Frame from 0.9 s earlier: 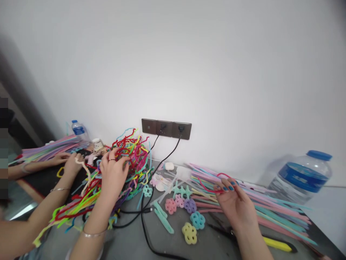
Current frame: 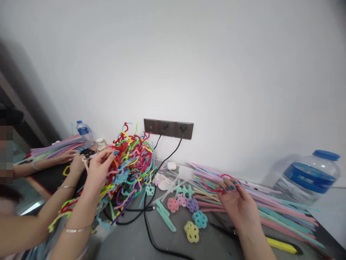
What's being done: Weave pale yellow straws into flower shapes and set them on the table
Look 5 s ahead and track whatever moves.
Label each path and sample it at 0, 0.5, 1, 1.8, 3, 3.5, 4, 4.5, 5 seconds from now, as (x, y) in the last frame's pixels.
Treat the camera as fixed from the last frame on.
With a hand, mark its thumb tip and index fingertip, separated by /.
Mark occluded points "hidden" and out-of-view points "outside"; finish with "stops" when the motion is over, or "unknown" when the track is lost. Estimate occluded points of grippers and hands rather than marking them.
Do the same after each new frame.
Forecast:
tangled pile of colorful pipe cleaners: (124, 168) (124, 170) (126, 170) (128, 171) (124, 173) (126, 175) (130, 178) stops
left hand: (116, 154)/(115, 152) (113, 153)/(111, 152) (113, 156)/(112, 156) (114, 164)/(114, 163) (107, 166)/(109, 159) (141, 184)/(135, 170) (148, 201)/(144, 181) (136, 199)/(138, 179) (123, 183)/(121, 171)

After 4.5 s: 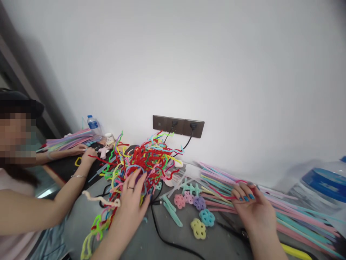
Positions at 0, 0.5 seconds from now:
left hand: (145, 192)/(147, 173) (132, 176)/(130, 164)

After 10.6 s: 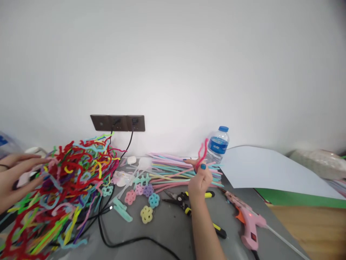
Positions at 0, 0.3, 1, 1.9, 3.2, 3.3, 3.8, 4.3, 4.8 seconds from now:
bent hot pink pipe cleaner: (202, 154) (206, 171) (227, 176) (242, 177) (239, 175) (239, 175) (235, 172) (227, 169) (219, 168)
long mint pipe cleaner: hidden hidden hidden (172, 132) (179, 161) (179, 164) (173, 157) (167, 151) (162, 151)
right hand: (205, 166)/(185, 167) (226, 163)/(212, 165) (235, 168)/(235, 170) (254, 173)/(246, 169) (248, 171)/(240, 168) (248, 171)/(240, 167) (241, 163)/(232, 167) (233, 158)/(222, 167) (226, 155)/(214, 167)

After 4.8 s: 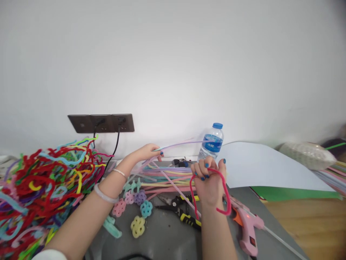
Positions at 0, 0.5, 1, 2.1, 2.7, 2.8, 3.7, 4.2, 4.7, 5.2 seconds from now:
long mint pipe cleaner: (154, 152) (159, 148) (156, 160) (134, 236) (132, 231) stops
bunch of straight pastel pipe cleaners: (170, 173) (169, 175) (169, 175) (169, 175) (172, 174) (172, 174) (173, 155) (172, 151) stops
left hand: (164, 154)/(161, 159) (163, 150)/(162, 156) (162, 165)/(159, 167) (123, 235)/(130, 234) (169, 182)/(176, 169) (168, 180)/(175, 169) (165, 152)/(165, 155) (163, 147)/(164, 148) (165, 140)/(163, 143) (163, 139)/(158, 142)

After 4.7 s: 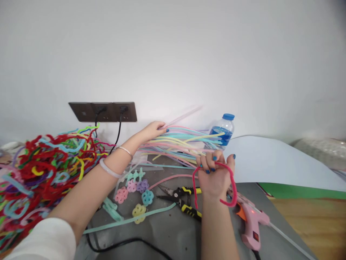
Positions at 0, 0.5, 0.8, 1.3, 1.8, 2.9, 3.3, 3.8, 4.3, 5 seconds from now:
bunch of straight pastel pipe cleaners: (176, 142) (174, 143) (174, 143) (173, 145) (173, 145) (176, 156) (174, 142) stops
left hand: (168, 131)/(166, 134) (166, 130)/(161, 133) (166, 129)/(161, 132) (165, 132)/(165, 131) (167, 127)/(164, 131) (169, 161)/(171, 160) (173, 145)/(173, 147) (169, 145)/(173, 143) (170, 142)/(172, 142) (171, 143)/(173, 142)

